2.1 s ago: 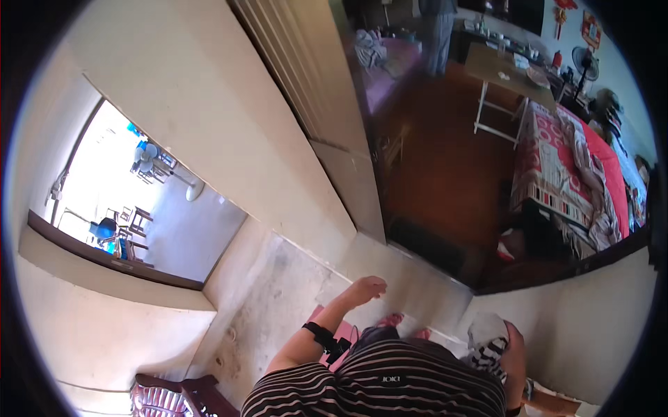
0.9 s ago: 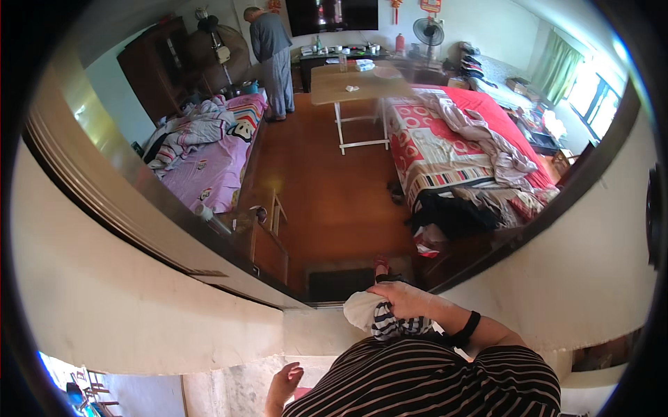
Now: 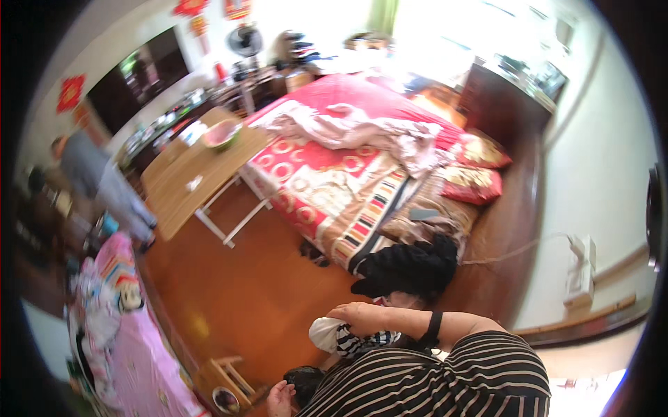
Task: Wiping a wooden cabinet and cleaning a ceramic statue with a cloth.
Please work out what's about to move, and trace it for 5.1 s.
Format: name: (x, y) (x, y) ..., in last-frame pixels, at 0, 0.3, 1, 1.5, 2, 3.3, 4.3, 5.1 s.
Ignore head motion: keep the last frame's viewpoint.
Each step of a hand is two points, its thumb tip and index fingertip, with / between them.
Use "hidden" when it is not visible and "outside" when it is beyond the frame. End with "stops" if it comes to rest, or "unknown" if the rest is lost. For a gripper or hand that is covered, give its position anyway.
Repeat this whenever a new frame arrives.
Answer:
white and navy striped cloth: (344, 338) (361, 312) (369, 306) (399, 293) (401, 264) (526, 236) (537, 168) (531, 191)
left hand: (285, 386)/(284, 383) (272, 329)/(273, 325) (298, 277)/(303, 275) (345, 256)/(349, 256) (362, 250)/(399, 239) (524, 249)/(541, 241) (543, 169)/(539, 161) (540, 201)/(538, 194)
right hand: (350, 330)/(329, 318) (371, 308)/(359, 288) (378, 306)/(385, 279) (402, 294)/(412, 283) (407, 264)/(419, 255) (496, 303)/(516, 301) (481, 322)/(497, 328) (490, 305)/(507, 311)

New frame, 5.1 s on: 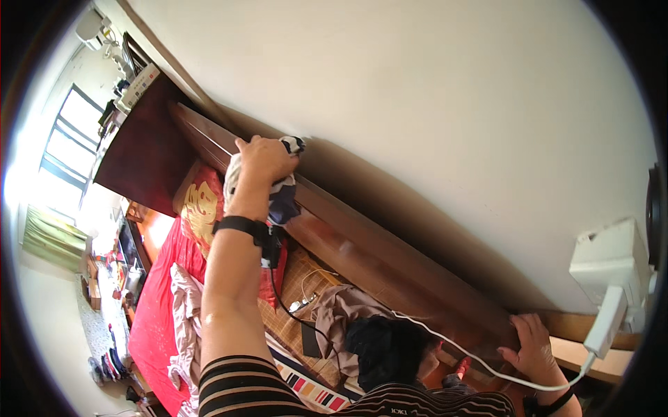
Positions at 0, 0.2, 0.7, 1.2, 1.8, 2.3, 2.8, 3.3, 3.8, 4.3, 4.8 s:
white and navy striped cloth: (271, 179) (294, 200) (411, 273) (300, 193) (232, 178) (348, 266) (349, 229) (449, 296) (518, 304) (515, 343) hidden
left hand: (294, 158)/(277, 158) (322, 180)/(307, 179) (475, 289)/(458, 277) (302, 180)/(278, 166) (228, 169)/(223, 175) (357, 256)/(348, 252) (389, 217)/(373, 204) (496, 309)/(484, 295) (531, 318)/(530, 302) (506, 363)/(522, 336) (403, 333)/(401, 313)
right hand: (500, 353)/(515, 319) (497, 351)/(511, 316) (496, 345)/(510, 315) (509, 341)/(520, 309) (513, 345)/(527, 311) (514, 338)/(526, 310) (501, 339)/(517, 306) (501, 345)/(537, 312) (534, 371)/(558, 349) (517, 358)/(552, 307) unknown

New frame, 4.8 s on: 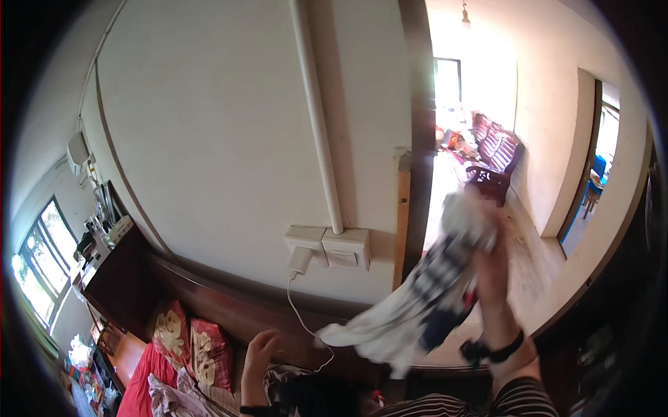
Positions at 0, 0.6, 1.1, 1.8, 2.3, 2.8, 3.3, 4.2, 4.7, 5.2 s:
white and navy striped cloth: (433, 279) (398, 236) (391, 314) (418, 279) outside outside hidden hidden hidden hidden
left hand: (278, 339)/(277, 332) (294, 405)/(296, 401) outside outside outside unknown
right hand: (469, 248)/(482, 207) (426, 87)/(455, 51) (394, 301)/(396, 294) (424, 266)/(417, 249) outside outside unknown

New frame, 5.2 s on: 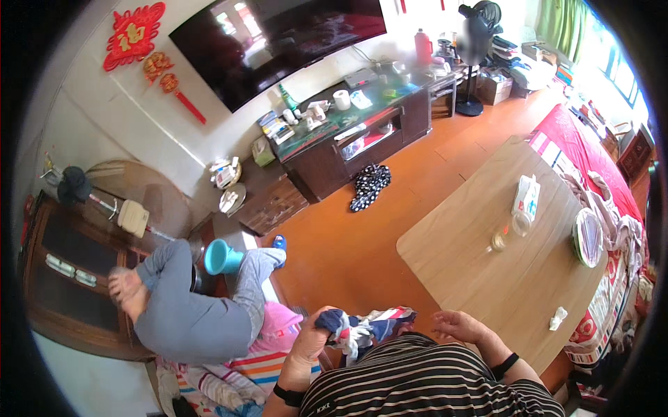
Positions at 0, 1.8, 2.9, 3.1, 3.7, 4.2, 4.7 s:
white and navy striped cloth: (358, 328) (457, 75) (530, 56) (547, 57) (566, 65) (570, 67) (581, 79)
left hand: (337, 320)/(343, 318) (458, 71)/(467, 72) (526, 63)/(531, 69) (541, 62)/(546, 67) (552, 61)/(555, 66) (561, 60)/(563, 65) (577, 69)/(579, 75)
right hand: (435, 327)/(432, 321) (454, 81)/(467, 79) (530, 49)/(531, 49) (547, 51)/(550, 51) (569, 59)/(571, 60) (572, 65)/(574, 70) (583, 81)/(586, 87)

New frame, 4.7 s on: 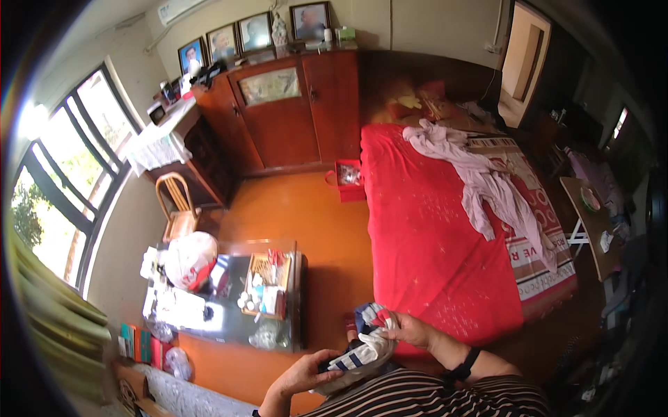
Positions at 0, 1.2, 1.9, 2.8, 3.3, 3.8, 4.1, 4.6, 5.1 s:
white and navy striped cloth: (367, 342) (336, 80) (362, 48) (342, 50) (342, 48) (342, 51) (358, 51) (354, 47) (353, 44)
white and green medicine box: hidden (316, 45) (316, 45) (316, 45) (323, 48) (323, 49) (324, 50) (324, 54) (335, 48)
left hand: (341, 374)/(341, 357) (336, 83)/(339, 76) (330, 64)/(328, 57) (302, 60)/(303, 57) (318, 53)/(321, 48) (320, 53)/(318, 50) (320, 55)/(320, 49) (321, 58)/(323, 50) (335, 52)/(330, 47)
right hand: (381, 333)/(373, 316) (324, 93)/(340, 81) (359, 46)/(365, 39) (342, 53)/(344, 46) (342, 50)/(344, 45) (344, 56)/(343, 48) (357, 50)/(359, 45) (353, 47)/(353, 40) (352, 43)/(354, 39)

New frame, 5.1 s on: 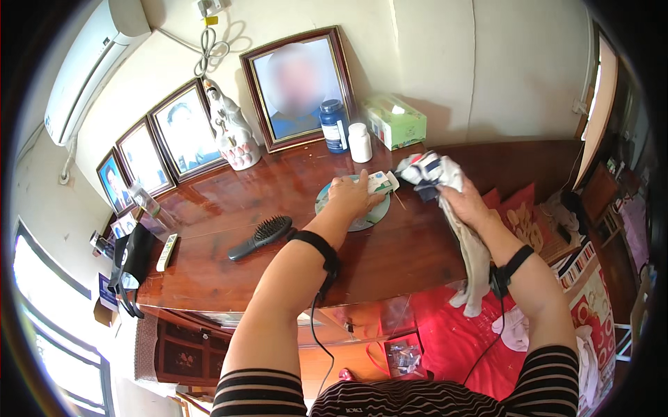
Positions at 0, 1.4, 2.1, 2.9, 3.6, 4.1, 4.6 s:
white and navy striped cloth: (440, 188) (442, 253) (383, 284) (199, 255) (313, 195) (304, 195) (231, 261)
black hairbrush: (261, 238) (199, 259) (195, 256) (171, 262) (171, 270) (177, 269) (171, 269)
left hand: (384, 201)/(363, 173) (199, 279)/(191, 269) (196, 276)/(188, 268) (175, 285)/(175, 275) (170, 293)/(170, 283) (178, 294)/(174, 283) (172, 294)/(169, 282)
right hand: (440, 187)/(439, 164) (445, 267)/(451, 237) (393, 300)/(397, 277) (194, 232)/(202, 217) (300, 176)/(315, 155) (286, 183)/(291, 162) (238, 277)/(221, 255)

